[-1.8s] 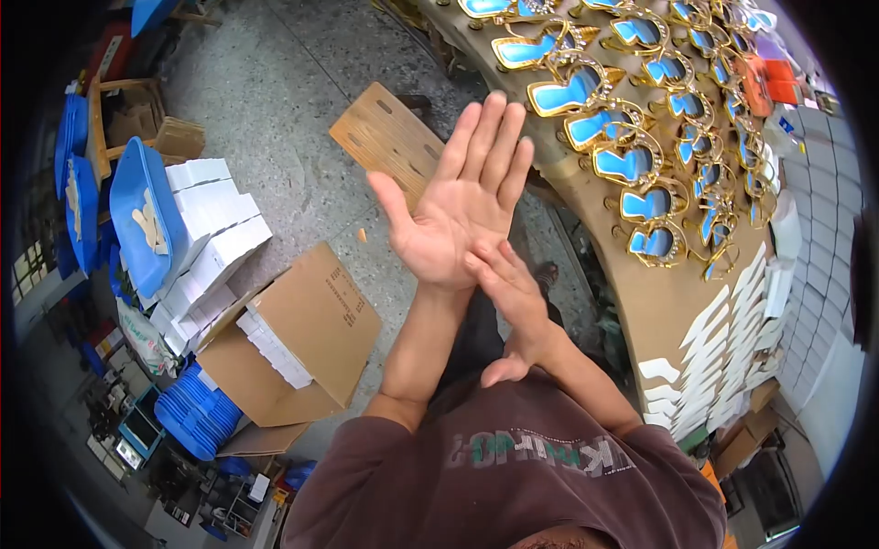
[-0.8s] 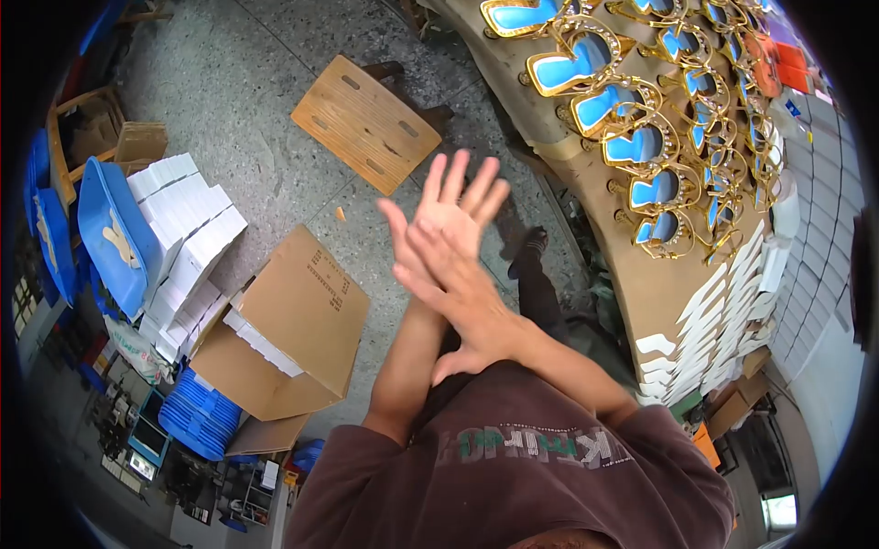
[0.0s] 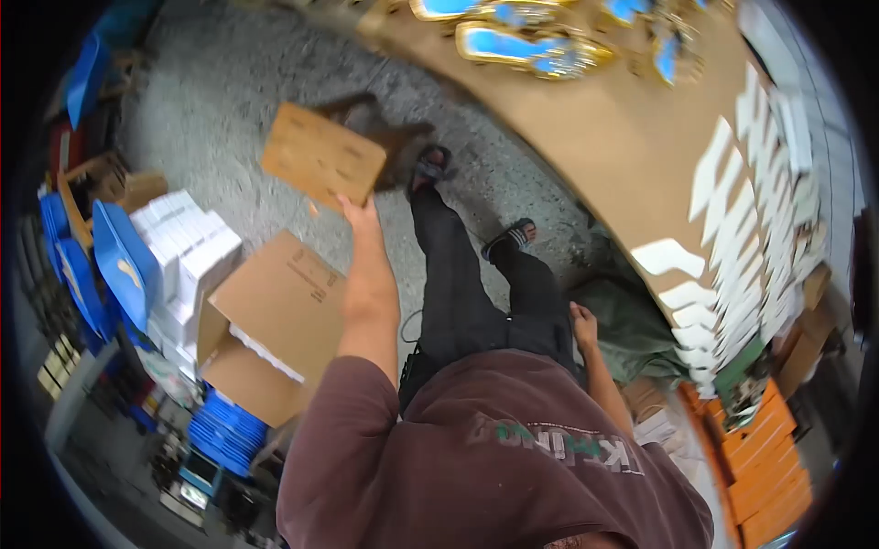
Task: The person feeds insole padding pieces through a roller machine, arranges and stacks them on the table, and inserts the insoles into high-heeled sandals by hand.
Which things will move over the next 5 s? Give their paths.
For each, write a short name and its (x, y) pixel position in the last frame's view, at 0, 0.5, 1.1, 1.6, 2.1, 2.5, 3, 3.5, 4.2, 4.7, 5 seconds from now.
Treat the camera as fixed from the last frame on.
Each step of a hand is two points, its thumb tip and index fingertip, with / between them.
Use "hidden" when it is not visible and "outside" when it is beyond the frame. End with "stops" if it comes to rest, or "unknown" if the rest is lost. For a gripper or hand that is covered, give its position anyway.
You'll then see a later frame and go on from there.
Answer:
wooden stool: (323, 156) (409, 207) hidden hidden hidden hidden hidden hidden hidden hidden hidden
left hand: (334, 192)/(340, 183) (377, 195)/(377, 191) (376, 118)/(379, 115) (473, 248)/(511, 235) (419, 152)/(419, 142) (376, 172)/(382, 164) (338, 200)/(343, 190) (284, 163)/(283, 157) (351, 168)/(363, 169) (389, 162)/(400, 163) (436, 184)/(440, 177)
right hand: (571, 307)/(569, 310) (547, 316)/(550, 310) (582, 272)/(577, 259) (578, 402)/(614, 353) (565, 290)/(581, 300) (537, 247)/(548, 249) (547, 255)/(553, 255) (543, 253)/(548, 254) (484, 275)/(477, 274) (504, 211)/(497, 219) (530, 289)/(533, 278)

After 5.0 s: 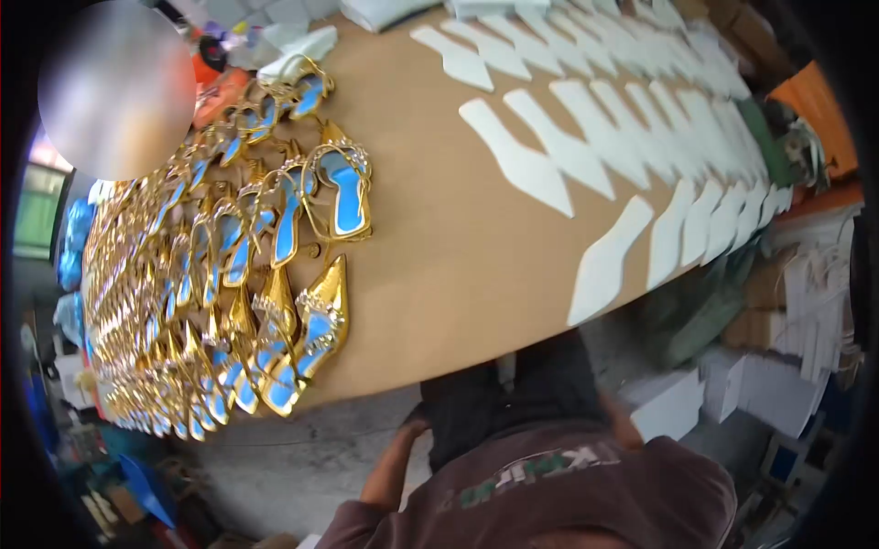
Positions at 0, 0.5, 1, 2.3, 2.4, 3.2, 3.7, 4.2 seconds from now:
left hand: (436, 415)/(437, 405) (544, 503)/(551, 457) (699, 498)/(750, 432) (724, 478)/(741, 440) (729, 479)/(742, 440) (768, 356)/(799, 375) (721, 377)/(730, 391) (569, 235)/(564, 192)
right hand: (575, 404)/(570, 390) (699, 403)/(667, 357) (723, 513)/(810, 434) (751, 485)/(798, 437) (744, 488)/(802, 442) (648, 464)/(691, 419) (735, 453)/(771, 399) (611, 192)/(621, 184)

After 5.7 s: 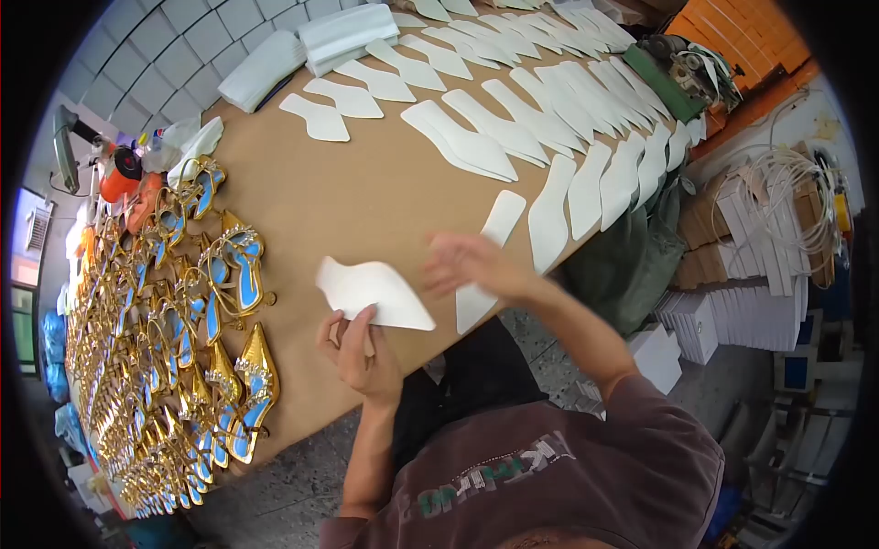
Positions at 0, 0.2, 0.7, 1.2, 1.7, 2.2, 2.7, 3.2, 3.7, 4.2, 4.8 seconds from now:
white insole pad: (375, 292) (418, 279) (535, 97) hidden hidden hidden hidden hidden hidden hidden hidden
white insole pad: (492, 244) (492, 244) (492, 244) (492, 244) (492, 244) (492, 244) (492, 244) (492, 244) (492, 244) (486, 273) (592, 222)
left hand: (373, 327)/(372, 307) (414, 335)/(412, 315) (407, 352)/(388, 328) (448, 423)/(435, 399) outside unknown
right hand: (447, 244)/(430, 235) (429, 280)/(417, 226) (548, 111)/(557, 103) (564, 171)/(568, 156) (709, 440)/(718, 396) unknown

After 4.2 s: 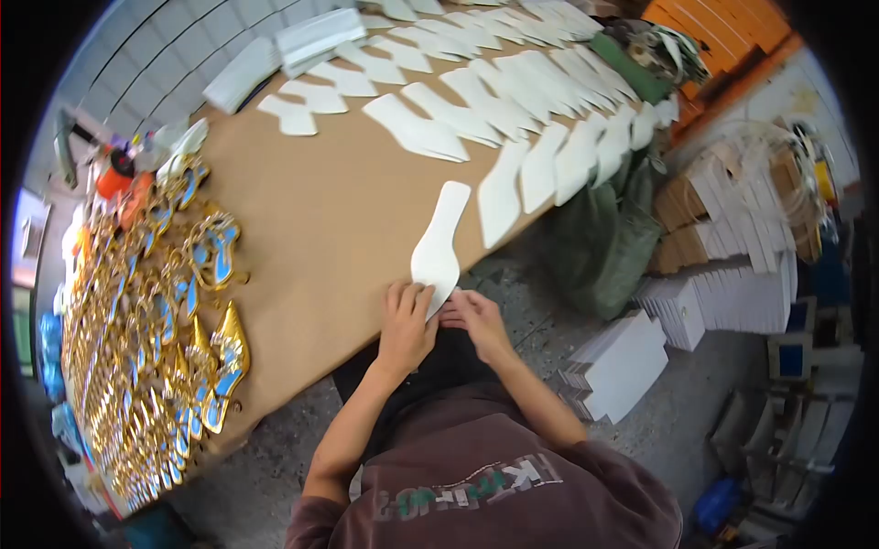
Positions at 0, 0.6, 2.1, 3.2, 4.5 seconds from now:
white insole pad: (438, 247) (527, 180) hidden hidden hidden
small stack of white insoles: (415, 129) (415, 129) (415, 129) (415, 129) (390, 161)
left hand: (437, 315)/(434, 283) (358, 317)/(337, 296) (356, 309)/(344, 290) (360, 315)/(352, 300) (425, 193)/(419, 156)
right hand: (455, 299)/(447, 297) (554, 191)/(537, 145) (619, 81)/(622, 78) (601, 105)/(574, 89) (483, 218)/(484, 212)

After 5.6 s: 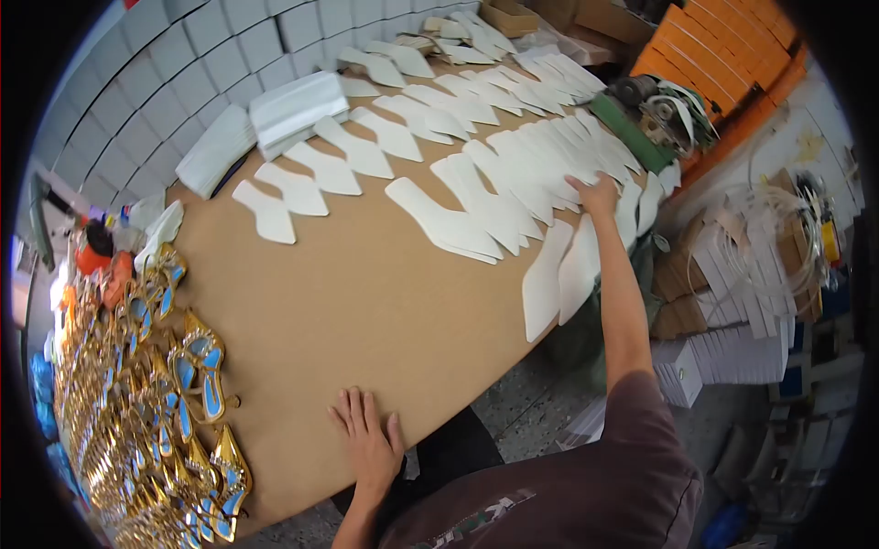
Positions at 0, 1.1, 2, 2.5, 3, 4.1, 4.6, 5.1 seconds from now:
fanned bunch of beige-backed insoles: (319, 170) (319, 170) (329, 171) (316, 186) (313, 232) (378, 362) stops
large bunch of white insoles: (442, 107) (442, 107) (442, 107) (442, 107) (442, 107) (444, 106) (429, 112) (419, 104)
left hand: (396, 419)/(370, 393) (293, 317)/(280, 294) (307, 208)/(303, 198) (309, 242)/(292, 219) (296, 333)/(262, 311) (342, 416)/(314, 392) (346, 413)/(314, 386) (337, 416)/(308, 392)
right hand: (575, 176)/(593, 176) (431, 144)/(441, 145) (365, 150)/(377, 154) (336, 190)/(349, 185) (318, 249)/(329, 234) (481, 112)/(492, 112) (463, 110)/(477, 115) (437, 110)/(440, 111)

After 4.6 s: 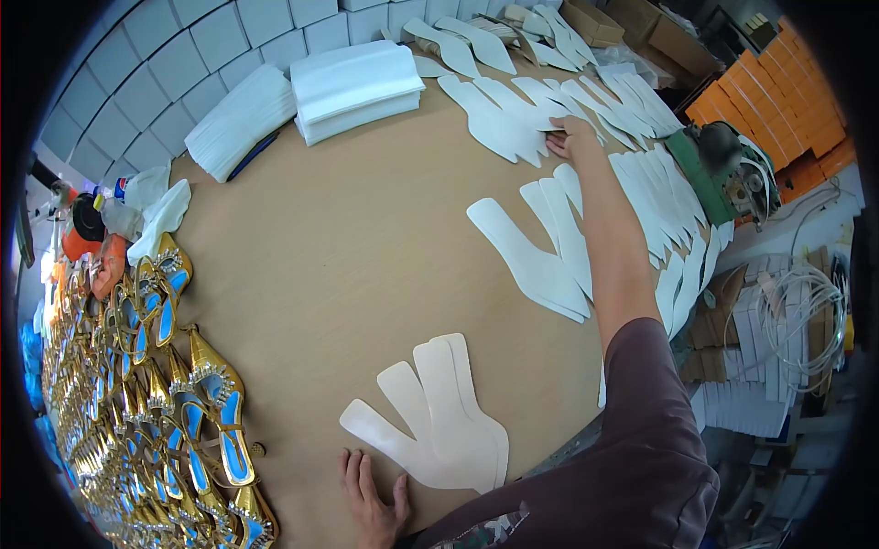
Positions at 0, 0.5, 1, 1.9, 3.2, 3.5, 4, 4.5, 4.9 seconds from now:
large bunch of white insoles: (515, 117) (505, 106) (482, 150) (345, 227) (325, 246) (313, 234) (292, 250) (302, 265) (291, 266)
left hand: (405, 479)/(371, 455) (392, 480)/(362, 460) (375, 477)/(349, 451) (340, 302)/(323, 281) (314, 334)/(308, 312) (316, 335)/(305, 313) (310, 327)/(269, 311) (283, 328)/(239, 322) (261, 338)/(225, 330)
right hand: (554, 124)/(566, 132) (526, 118)/(526, 118) (477, 170)/(473, 168) (446, 217)/(468, 214) (413, 218)/(423, 203) (437, 94)/(437, 76) (296, 177)/(331, 141) (334, 283)/(364, 269) (319, 298)/(332, 267)

